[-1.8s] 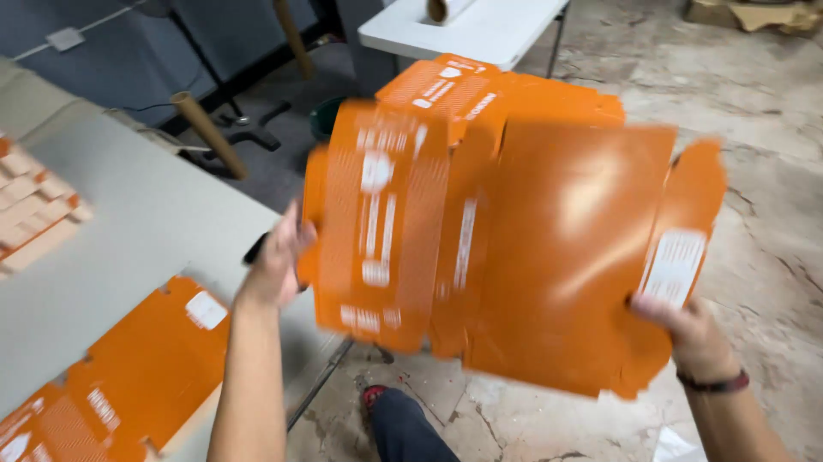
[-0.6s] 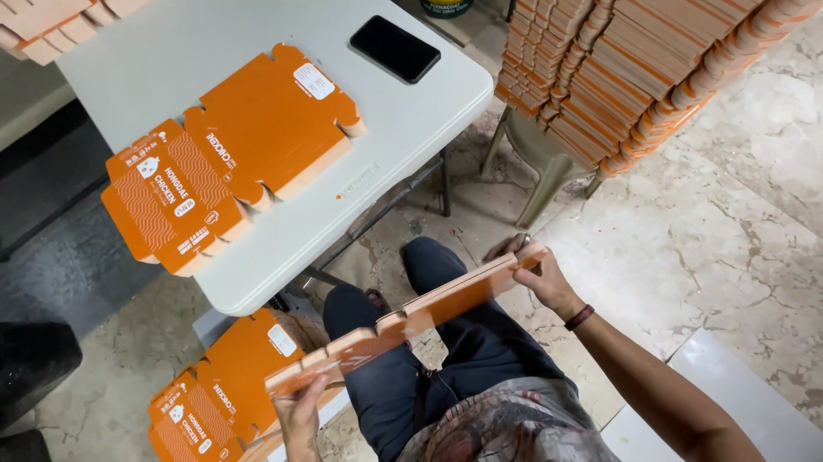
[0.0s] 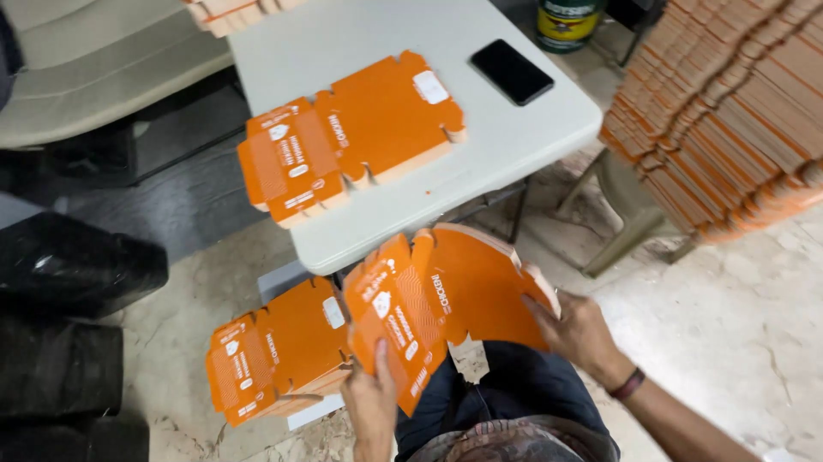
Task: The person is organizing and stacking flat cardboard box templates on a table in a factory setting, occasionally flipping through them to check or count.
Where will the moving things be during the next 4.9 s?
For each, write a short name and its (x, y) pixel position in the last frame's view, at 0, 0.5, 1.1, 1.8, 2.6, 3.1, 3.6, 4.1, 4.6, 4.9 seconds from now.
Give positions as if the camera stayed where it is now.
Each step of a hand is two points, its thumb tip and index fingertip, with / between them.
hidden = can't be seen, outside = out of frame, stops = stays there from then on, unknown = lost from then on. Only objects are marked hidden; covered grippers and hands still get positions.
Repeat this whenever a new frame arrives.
bundle of orange box templates: (450, 302) (450, 362) (445, 350) (449, 368) (440, 365) stops
right hand: (530, 305)/(539, 298) (475, 248)/(476, 240) (418, 285)/(456, 284) (403, 324)/(427, 313) (500, 339)/(489, 333) (498, 354)/(479, 317) (497, 347)/(480, 318) (496, 364)/(473, 322) (489, 333)/(467, 319) (486, 361)/(471, 328)

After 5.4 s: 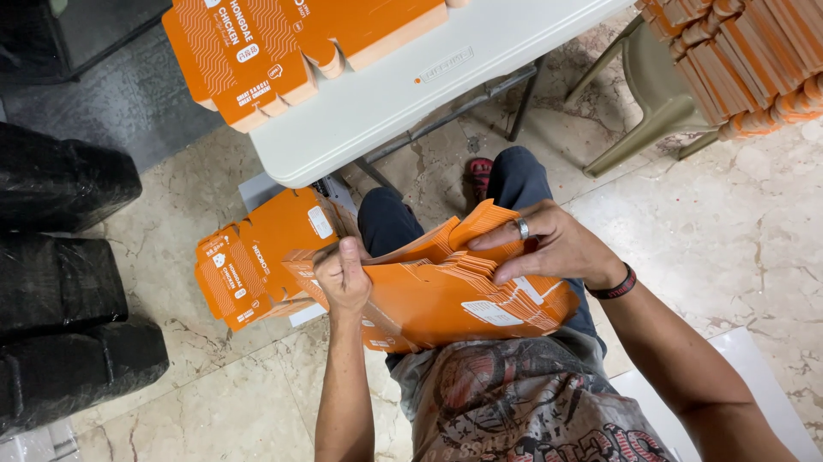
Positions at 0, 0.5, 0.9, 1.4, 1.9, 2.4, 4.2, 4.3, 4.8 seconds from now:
bundle of orange box templates: (435, 285) (435, 288) (435, 284) (435, 285) (425, 285) (508, 235) (526, 228) (525, 228) (515, 224)
left hand: (345, 237)/(370, 270) (345, 239)/(371, 271) (347, 239)/(368, 272) (347, 239)/(370, 272) (377, 216)/(379, 248) (491, 194)/(458, 208) (490, 189)/(459, 205) (490, 188)/(458, 205) (484, 186)/(464, 195)
right hand: (499, 282)/(483, 249) (492, 262)/(476, 239) (495, 301)/(470, 242) (486, 283)/(470, 243) (497, 236)/(483, 227) outside outside outside outside

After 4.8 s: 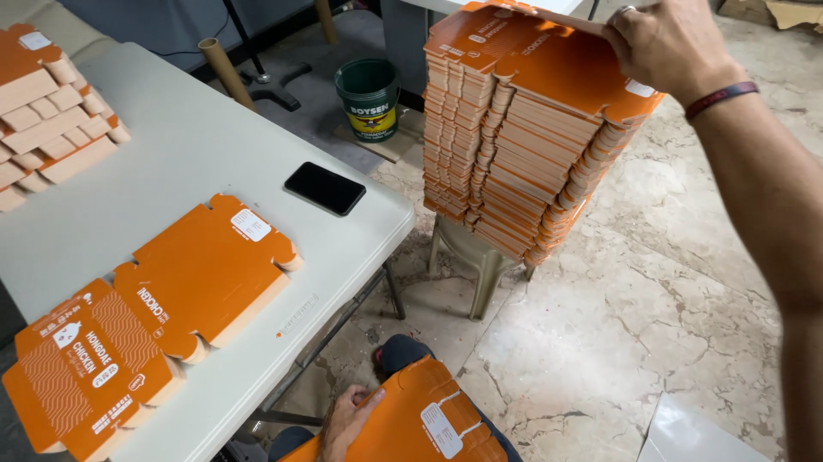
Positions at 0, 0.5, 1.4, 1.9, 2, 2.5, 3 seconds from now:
bundle of orange box templates: (405, 424) outside stops
thin bunch of orange box templates: (553, 15) (380, 184) (371, 398) (394, 375) (394, 368) (397, 365) (373, 440)
left hand: (381, 386)/(370, 401) (356, 363)/(368, 355) outside outside outside outside outside
right hand: (609, 26)/(631, 36) (603, 213)/(586, 180) (455, 311)/(465, 318) (479, 313)/(473, 310) (483, 314)/(483, 311) (495, 312)/(498, 312) (471, 352)/(474, 353)

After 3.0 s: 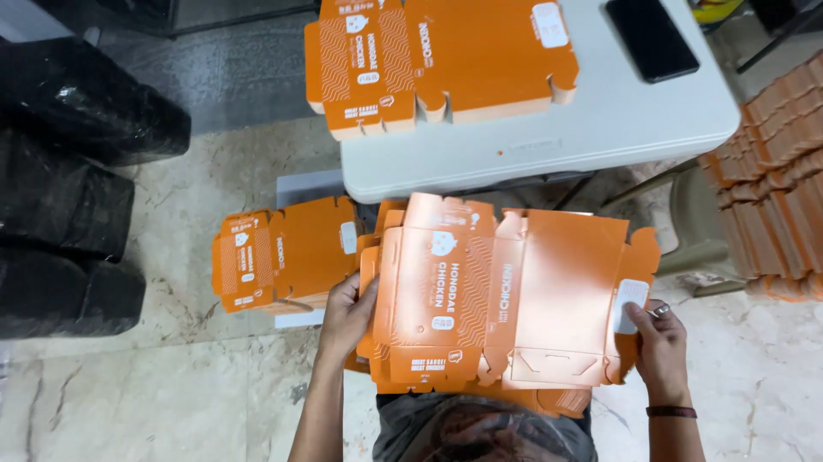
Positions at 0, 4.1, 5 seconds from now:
bundle of orange box templates: (469, 391) (500, 318) (491, 343)
left hand: (379, 280)/(392, 279) (362, 257)/(368, 257) (409, 286)/(380, 265)

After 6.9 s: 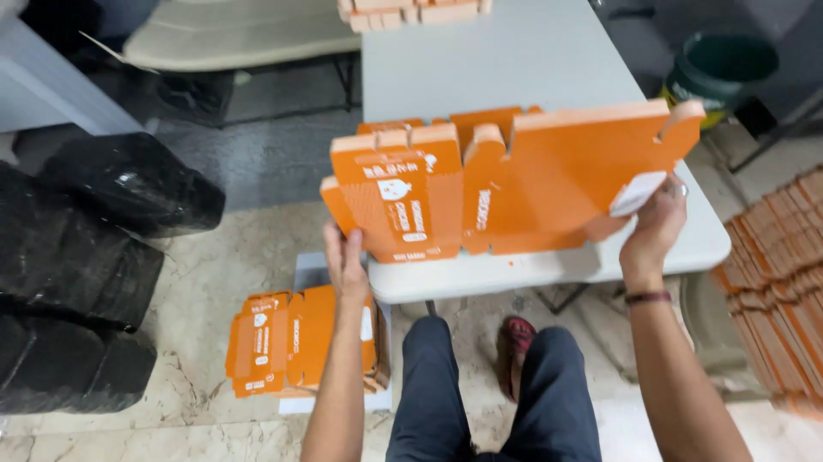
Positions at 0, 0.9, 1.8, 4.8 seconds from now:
bundle of orange box templates: (508, 186) (466, 162) (462, 170) (498, 125)
left hand: (362, 228)/(351, 209) (355, 170)/(334, 170) (377, 241)/(372, 237) unknown
right hand: (644, 191)/(643, 183) (568, 142)/(575, 143) (564, 216)/(596, 223) (750, 312)/(748, 285)

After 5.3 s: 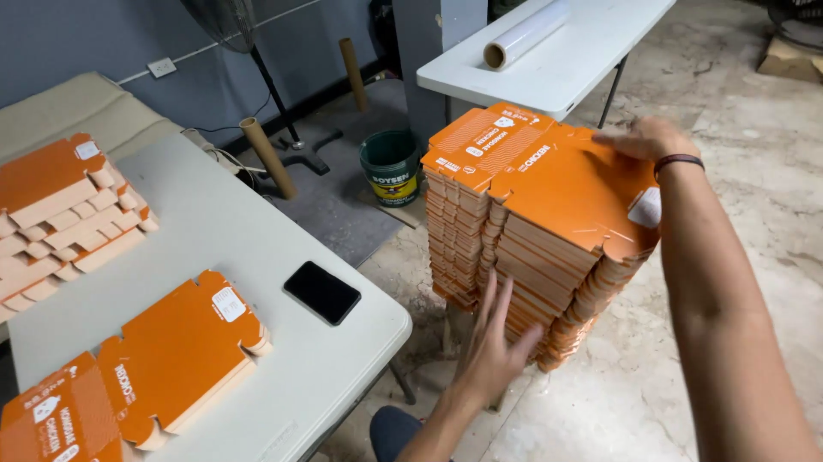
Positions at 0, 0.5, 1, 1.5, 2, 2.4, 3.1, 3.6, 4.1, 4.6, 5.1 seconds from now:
bundle of orange box templates: (547, 173) (555, 176) (551, 171) (551, 170) (555, 169) (558, 166) (523, 263) (348, 277) (135, 453) (136, 439) (150, 439)
black smartphone: (321, 293) (321, 293) (321, 293) (321, 293) (321, 293) (321, 293) (321, 293) (321, 293) (321, 293) (309, 283) (275, 263)
left hand: (536, 332)/(508, 281) (618, 303)/(573, 234) (616, 306)/(569, 234) (618, 309)/(567, 235) (616, 309)/(568, 233) (616, 308)/(568, 233) (462, 305)/(464, 303) (234, 371)/(229, 333) outside outside outside
right hand: (592, 138)/(628, 139) (597, 153)/(627, 155) (592, 150)/(638, 142) (591, 152)/(625, 156) (592, 149)/(627, 155) (593, 144)/(637, 149) (595, 290)/(589, 286) (365, 385)/(360, 368) outside (318, 312)/(323, 266) (289, 278)/(290, 245)

